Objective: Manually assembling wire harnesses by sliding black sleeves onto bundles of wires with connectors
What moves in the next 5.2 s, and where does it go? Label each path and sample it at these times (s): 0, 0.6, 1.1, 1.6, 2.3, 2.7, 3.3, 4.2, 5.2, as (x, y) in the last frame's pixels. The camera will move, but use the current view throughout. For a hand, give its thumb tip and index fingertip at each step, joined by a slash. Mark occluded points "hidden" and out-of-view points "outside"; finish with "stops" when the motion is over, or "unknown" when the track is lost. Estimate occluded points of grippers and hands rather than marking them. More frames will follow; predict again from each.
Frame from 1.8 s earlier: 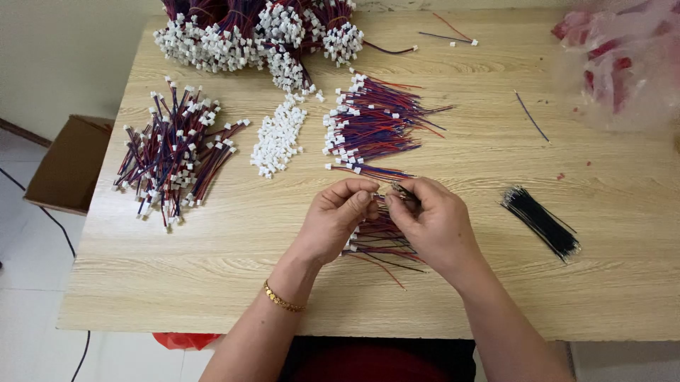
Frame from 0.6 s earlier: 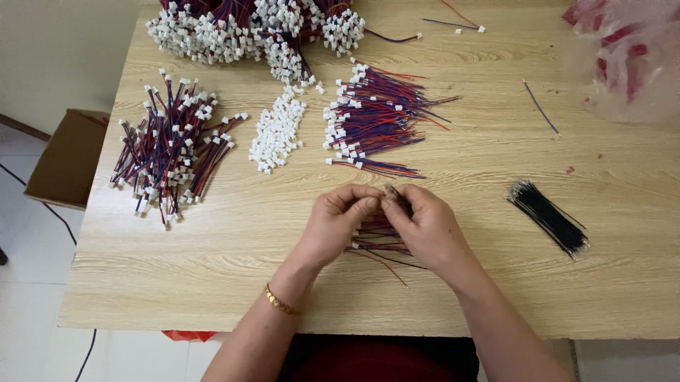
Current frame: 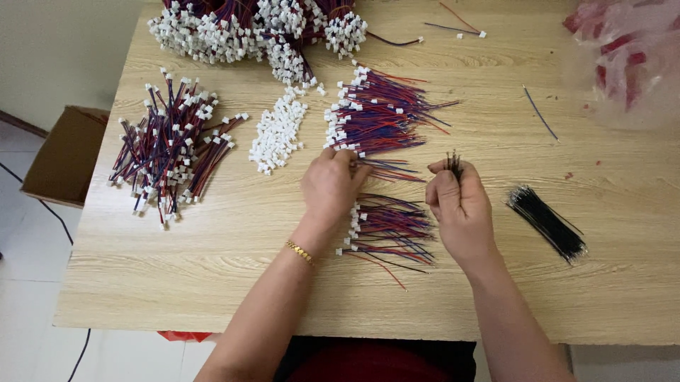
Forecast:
small bunch of black wires: (455, 170) (415, 190) (421, 199) (408, 199) (409, 205) (399, 202) (439, 178) (479, 182) (403, 193)
red-blue wire with white connector: (374, 164) (372, 184) (382, 197) (382, 197) (385, 200) (384, 196) (466, 185) (467, 172) hidden
red-blue wire with white connector: hidden hidden hidden hidden hidden hidden (361, 176) (360, 180) (389, 195)
left hand: (367, 171)/(353, 160) (364, 168)/(367, 163) (376, 194)/(379, 184) (375, 196)/(379, 186) (380, 203)/(382, 192) (375, 206)/(376, 197) (335, 166)/(337, 161) (338, 183)/(341, 168) (385, 200)/(387, 198)
right hand: (445, 171)/(431, 171) (404, 192)/(400, 192) (399, 200)/(400, 198) (397, 196)/(399, 189) (397, 204)/(399, 201) (389, 205)/(391, 202) (433, 176)/(427, 188) (470, 186)/(481, 195) (400, 196)/(394, 206)

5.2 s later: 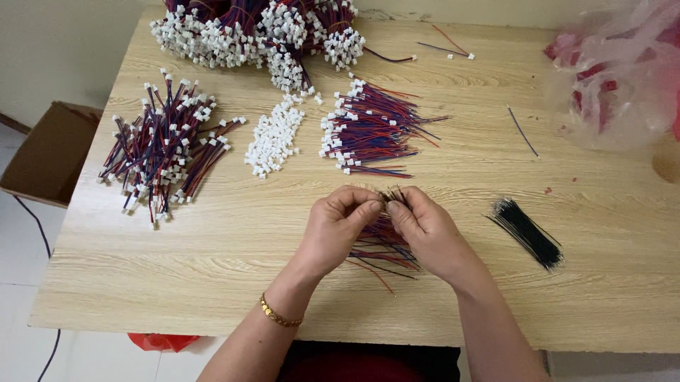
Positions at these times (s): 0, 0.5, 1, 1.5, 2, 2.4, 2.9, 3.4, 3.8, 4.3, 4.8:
small bunch of black wires: (396, 198) (410, 200) (405, 203) (410, 195) (451, 176) (407, 192) (403, 197) (396, 198) (397, 199) stops
red-blue wire with white connector: hidden hidden hidden hidden (369, 169) (374, 171) (377, 172) (376, 192) (374, 199) (374, 200) (380, 202)
left hand: (378, 205)/(380, 203) (367, 201)/(373, 192) (370, 204)/(372, 190) (369, 203)/(371, 192) (347, 179)/(345, 170) (353, 176)/(347, 170) (359, 177)/(358, 172) (368, 195)/(370, 189) (368, 201)/(373, 188) (365, 199)/(371, 186) (371, 198)/(376, 190)
right hand: (393, 201)/(387, 211) (394, 203)/(397, 200) (391, 205)/(394, 203) (399, 193)/(390, 200) (443, 176)/(434, 180) (400, 189)/(397, 195) (392, 198)/(389, 196) (385, 198)/(385, 193) (384, 198)/(388, 196) stops

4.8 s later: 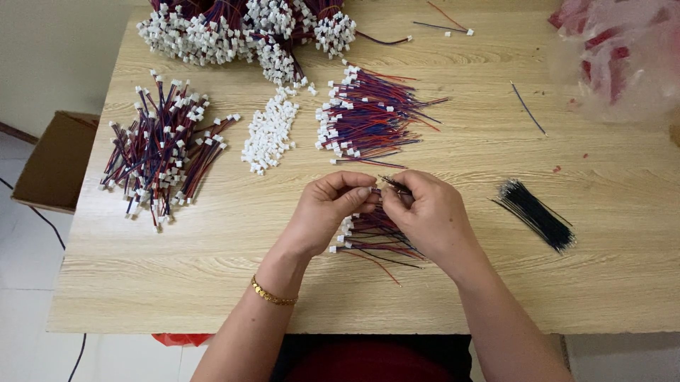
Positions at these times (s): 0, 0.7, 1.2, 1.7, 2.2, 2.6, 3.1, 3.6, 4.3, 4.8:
small bunch of black wires: (399, 189) (391, 188) (425, 165) (399, 187) (399, 187) (403, 186) (394, 189) (389, 191) (445, 150) (401, 173)
red-blue wire with white connector: hidden hidden (363, 159) (369, 181) (375, 187) (375, 186) (368, 185) (373, 186) hidden hidden
left hand: (368, 190)/(373, 181) (362, 195)/(366, 187) (341, 163)/(335, 158) (360, 178)/(361, 174) (366, 187)/(370, 187) (363, 180)/(371, 179) (356, 178)/(367, 182) (366, 184)/(370, 191) (347, 160)/(337, 154) (344, 165)/(336, 159)
right hand: (385, 188)/(388, 187) (382, 188)/(381, 188) (419, 162)/(410, 173) (382, 184)/(380, 189) (378, 189)/(379, 190) (384, 190)/(384, 190) (375, 188)/(380, 186) (374, 191)/(381, 191) (439, 151)/(423, 159) (394, 177)/(390, 185)

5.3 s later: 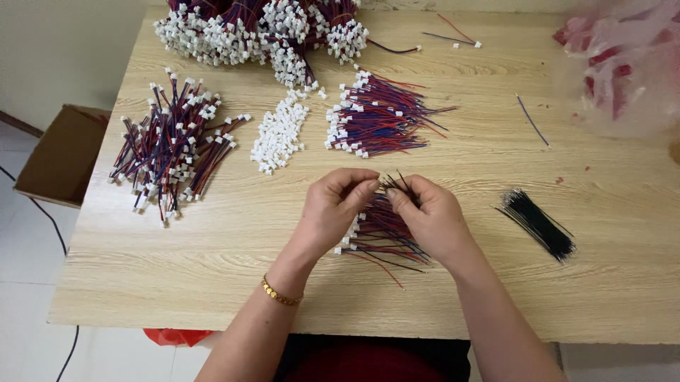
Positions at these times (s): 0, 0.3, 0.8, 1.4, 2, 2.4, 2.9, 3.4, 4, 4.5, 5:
small bunch of black wires: (404, 191) (407, 192) (407, 191) (402, 191) (396, 194) (460, 152) (416, 166) (410, 177) (416, 185) (408, 189) (402, 190)
red-blue wire with white connector: hidden hidden hidden hidden hidden hidden (372, 151) (373, 168) (387, 181) (382, 186) (385, 187)
left hand: (376, 184)/(377, 177) (377, 189)/(381, 184) (370, 187)/(378, 180) (372, 191)/(378, 185) (371, 195)/(377, 190) (357, 175)/(356, 170) (360, 153)/(360, 148) (357, 158)/(364, 152) (372, 179)/(380, 172) (371, 181)/(380, 175) (373, 188)/(380, 183)
right hand: (390, 190)/(388, 195) (390, 192)/(390, 193) (395, 191)/(395, 188) (390, 193)/(396, 192) (386, 198)/(389, 195) (453, 153)/(437, 155) (411, 170)/(407, 170) (397, 179)/(396, 180) (397, 184)/(398, 181) (394, 186)/(396, 184) (391, 189)/(390, 191)

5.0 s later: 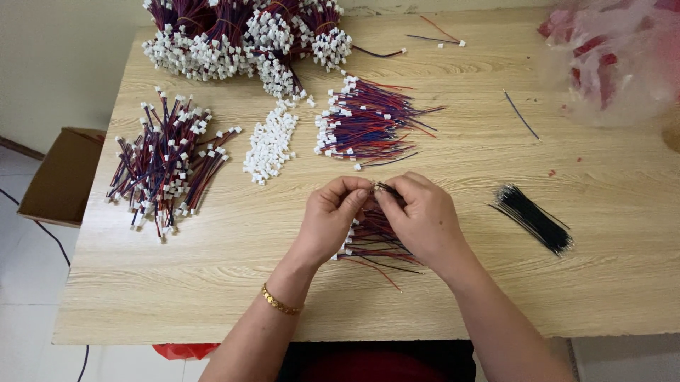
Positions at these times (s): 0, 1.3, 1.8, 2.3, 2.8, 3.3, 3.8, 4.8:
small bunch of black wires: (391, 192) (393, 176) (388, 188) (398, 188) (393, 190) (394, 190) (392, 185) (405, 178)
red-blue wire with white connector: hidden (354, 157) (372, 185) (372, 189) (369, 190) (370, 190) (373, 193) hidden
left hand: (364, 191)/(370, 186) (330, 162)/(331, 155) (369, 187)/(371, 179) (360, 187)/(367, 180) (359, 186)/(363, 172) (363, 190)/(364, 173) (362, 192)/(364, 184) (363, 175)/(361, 169)
right hand: (380, 191)/(379, 193) (387, 179)/(384, 179) (378, 188)/(376, 191) (381, 190)/(382, 187) (383, 192)/(382, 187) (382, 189)/(384, 190) (385, 183)/(382, 191) (388, 177)/(388, 178)

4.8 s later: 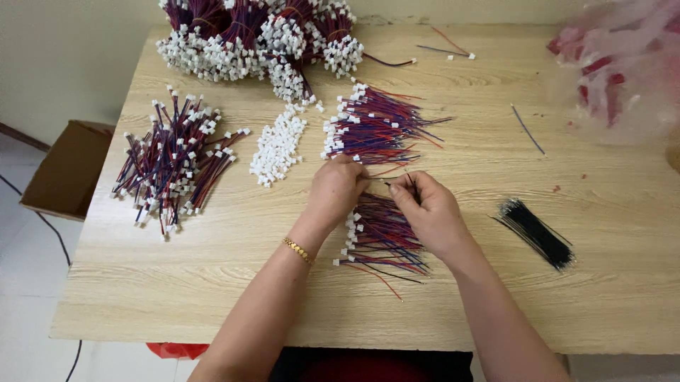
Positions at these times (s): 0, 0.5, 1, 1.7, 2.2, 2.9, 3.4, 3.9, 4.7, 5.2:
small bunch of black wires: (411, 188) (413, 188) (402, 190) (392, 196) (393, 195) (387, 188) (406, 167) (399, 192) stops
red-blue wire with white connector: (382, 174) (377, 173) (376, 192) (368, 194) (373, 195) (372, 189) hidden hidden hidden hidden
red-blue wire with white connector: hidden hidden hidden hidden hidden hidden (340, 151) (361, 191) (380, 198) (382, 189)
left hand: (368, 182)/(366, 176) (360, 179)/(364, 174) (371, 193)/(371, 189) (356, 190)/(362, 180) (361, 190)/(364, 182) (335, 163)/(332, 156) (329, 156)/(324, 149) (342, 180)/(347, 170) (371, 195)/(374, 195) (375, 189)/(378, 190)
right hand: (394, 186)/(394, 187) (393, 190)/(394, 187) (382, 193)/(382, 191) (375, 195)/(380, 195) (380, 192)/(385, 196) (380, 187)/(381, 191) (399, 170)/(389, 162) (384, 191)/(388, 194) (393, 191)/(389, 191) (392, 188)/(388, 189)

